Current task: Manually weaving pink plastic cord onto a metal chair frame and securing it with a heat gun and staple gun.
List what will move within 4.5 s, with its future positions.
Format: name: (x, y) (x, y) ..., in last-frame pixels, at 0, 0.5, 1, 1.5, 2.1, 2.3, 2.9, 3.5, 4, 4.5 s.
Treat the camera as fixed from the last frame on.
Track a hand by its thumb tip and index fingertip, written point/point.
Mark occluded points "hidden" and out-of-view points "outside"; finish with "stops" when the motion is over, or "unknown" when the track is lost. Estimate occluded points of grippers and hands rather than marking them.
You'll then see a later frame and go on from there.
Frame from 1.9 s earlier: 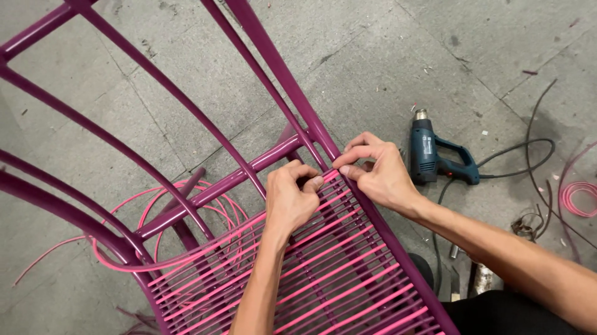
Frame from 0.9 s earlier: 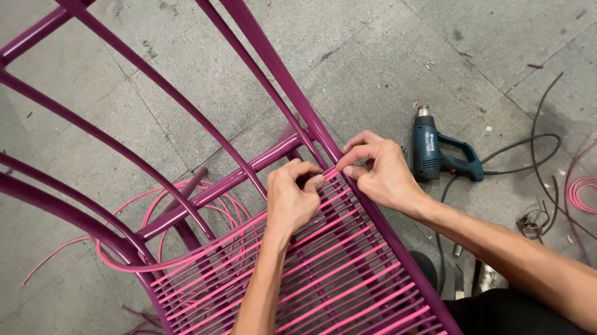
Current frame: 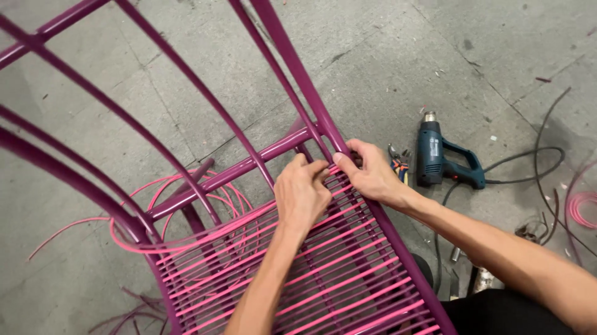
grey pneumatic staple gun: (482, 280) (482, 280) (482, 280) (482, 280) (500, 269) (501, 257) (499, 151) (391, 177) (366, 197) (355, 194)
purple metal chair: (241, 194) (242, 192) (243, 192) (249, 196) (247, 199) (250, 199) (248, 192) (247, 191) (253, 182) (253, 182)
right hand: (337, 157)/(335, 157) (338, 157)/(335, 157) (340, 158)/(332, 154) (391, 171)/(382, 168) (477, 274)/(519, 285) (492, 257)/(521, 267) (517, 141)/(468, 167) (398, 168)/(403, 214) (369, 181)/(390, 222) (357, 181)/(380, 220)

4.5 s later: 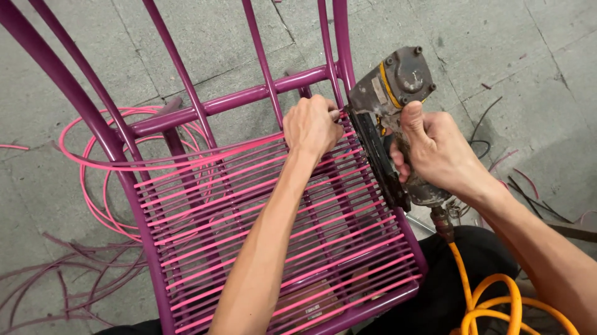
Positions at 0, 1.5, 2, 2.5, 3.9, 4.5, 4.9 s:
grey pneumatic staple gun: (396, 123) (535, 188) (407, 224) (425, 227) stops
purple metal chair: (238, 128) (238, 128) (238, 128) (238, 128) (257, 138) (256, 138) (253, 141)
pink plastic cord: (182, 162) (192, 163) (198, 163) (206, 174) (178, 166) (178, 163) (175, 167)
left hand: (334, 124)/(336, 113) (335, 121)/(336, 116) (342, 122)/(338, 122) (331, 128)/(328, 123) (274, 142)/(291, 134) (279, 147)/(293, 129) (274, 148)/(289, 129)
right hand: (407, 106)/(403, 158) (520, 203)/(513, 183) (397, 221)/(398, 223) (360, 135)/(352, 121) (315, 127)/(309, 126) (311, 123)/(310, 121) (408, 139)/(409, 142)

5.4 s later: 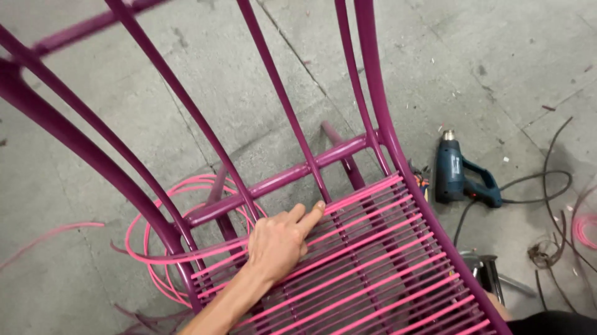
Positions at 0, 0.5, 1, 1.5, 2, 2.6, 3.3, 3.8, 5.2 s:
teal heat gun: (460, 174) (455, 172) (489, 173) (523, 276) (431, 303) (422, 301) (406, 315) (443, 327) outside
purple metal chair: (287, 205) (290, 202) (298, 213) (282, 232) (266, 240) (267, 247) (257, 255) (275, 270) (275, 270)
pink plastic cord: (210, 251) (220, 249) (219, 249) (202, 254) (197, 254) (191, 257) (173, 250) (134, 280) (136, 291)
purple plastic cord: hidden hidden hidden (225, 244) (218, 248) (219, 253) (214, 252) (239, 241) (243, 250)
left hand: (301, 232)/(323, 204) (304, 231)/(311, 210) (305, 230)/(316, 209) (296, 227)/(310, 206) (295, 228)/(296, 210) (282, 226)/(282, 214) (276, 218)/(273, 215) (216, 248)/(218, 245) (217, 262)/(218, 256)
right hand: (468, 269)/(474, 271) (476, 205)/(477, 178) (485, 191)/(483, 188) (529, 231)/(497, 246) (456, 239)/(435, 267) (435, 233)/(422, 266) (432, 249)/(411, 273) (469, 251)/(434, 272) (423, 278)/(398, 302)

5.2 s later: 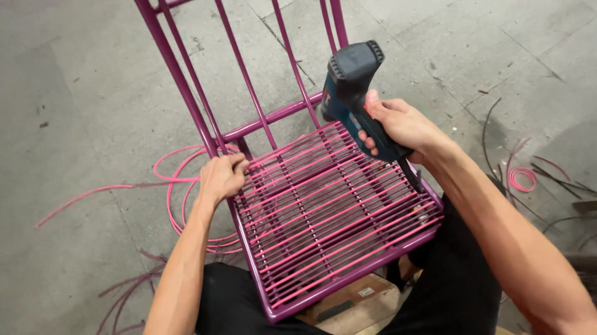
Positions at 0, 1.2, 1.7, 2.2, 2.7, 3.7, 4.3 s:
teal heat gun: (356, 98) (372, 99) (378, 92) (358, 99) (367, 96) (319, 116) (338, 110)
pink plastic cord: (187, 180) (232, 176) (227, 178) (224, 175) (221, 176) (203, 188) (200, 189)
purple plastic cord: (261, 157) (282, 144) (279, 153) (275, 152) (272, 151) (275, 142) (273, 140)
left hand: (243, 163)/(243, 164) (304, 131)/(297, 133) (296, 132)/(290, 134) (292, 132)/(286, 135) (288, 133)/(281, 136) (267, 142)/(257, 139) (264, 141)/(251, 144)
right hand: (368, 91)/(360, 125) (387, 95)/(377, 129) (391, 88)/(377, 119) (375, 95)/(364, 125) (381, 91)/(369, 121) (333, 115)/(328, 146) (344, 113)/(336, 138)

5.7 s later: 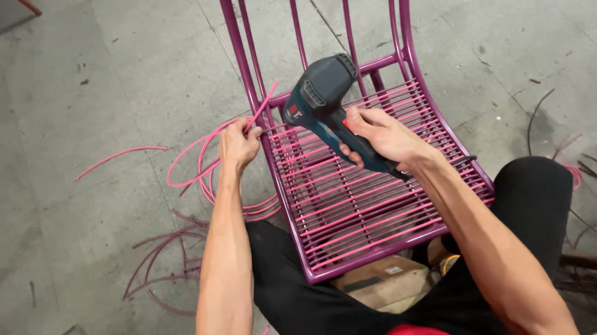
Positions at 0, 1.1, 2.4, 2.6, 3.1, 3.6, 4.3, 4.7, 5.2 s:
teal heat gun: (328, 107) (371, 91) (422, 127) (428, 101) stops
pink plastic cord: (194, 181) (196, 190) (224, 137) (252, 114) (304, 110) (307, 105) (307, 101) (306, 93) (300, 91)
purple plastic cord: (275, 127) (279, 127) (300, 118) stops
left hand: (258, 128)/(253, 125) (253, 130)/(245, 137) (203, 114)/(208, 117) (297, 97)/(299, 92) (360, 105)/(365, 90) (367, 86)/(365, 86) (366, 87)/(360, 85) (364, 95)/(365, 80) (366, 82)/(370, 73)
right hand: (348, 107)/(343, 135) (386, 91)/(377, 124) (429, 141)/(430, 126) (438, 103)/(437, 101) (384, 93)/(381, 85) (387, 83)/(391, 78) (384, 83)/(392, 79) (391, 83)/(396, 76) (384, 79)/(380, 70)

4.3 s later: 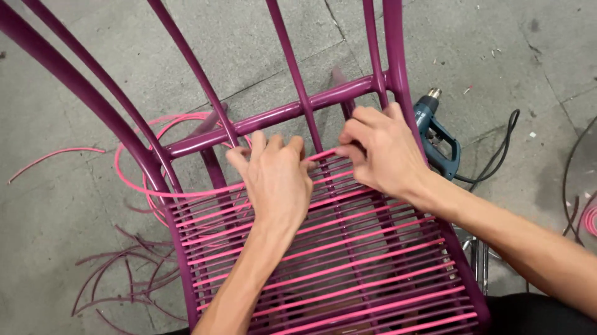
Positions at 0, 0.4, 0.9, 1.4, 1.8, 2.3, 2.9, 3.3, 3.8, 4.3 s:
grey pneumatic staple gun: (476, 259) (476, 259) (476, 259) (476, 259) (476, 259) (476, 259) (476, 259) (469, 253) (488, 253) (498, 227)
pink plastic cord: (210, 193) (210, 178) (199, 177) (200, 188) (207, 189) (206, 195) (201, 197) (199, 204) (193, 208) (189, 195)
left hand: (310, 160)/(300, 158) (312, 165)/(311, 146) (309, 154)/(316, 141) (310, 158)/(310, 147) (311, 164)/(310, 156) (304, 167)/(316, 153) (299, 165)/(303, 160) (301, 162)/(303, 158) (289, 170)/(301, 160) (288, 159)/(297, 153)
right hand: (343, 151)/(353, 148) (350, 155)/(356, 149) (341, 145)/(335, 132) (332, 159)/(333, 148) (335, 159)/(333, 150) (343, 147)/(331, 143) (487, 222)/(490, 225) (452, 265)/(462, 261) (477, 251)/(495, 236) (586, 191)/(591, 195)

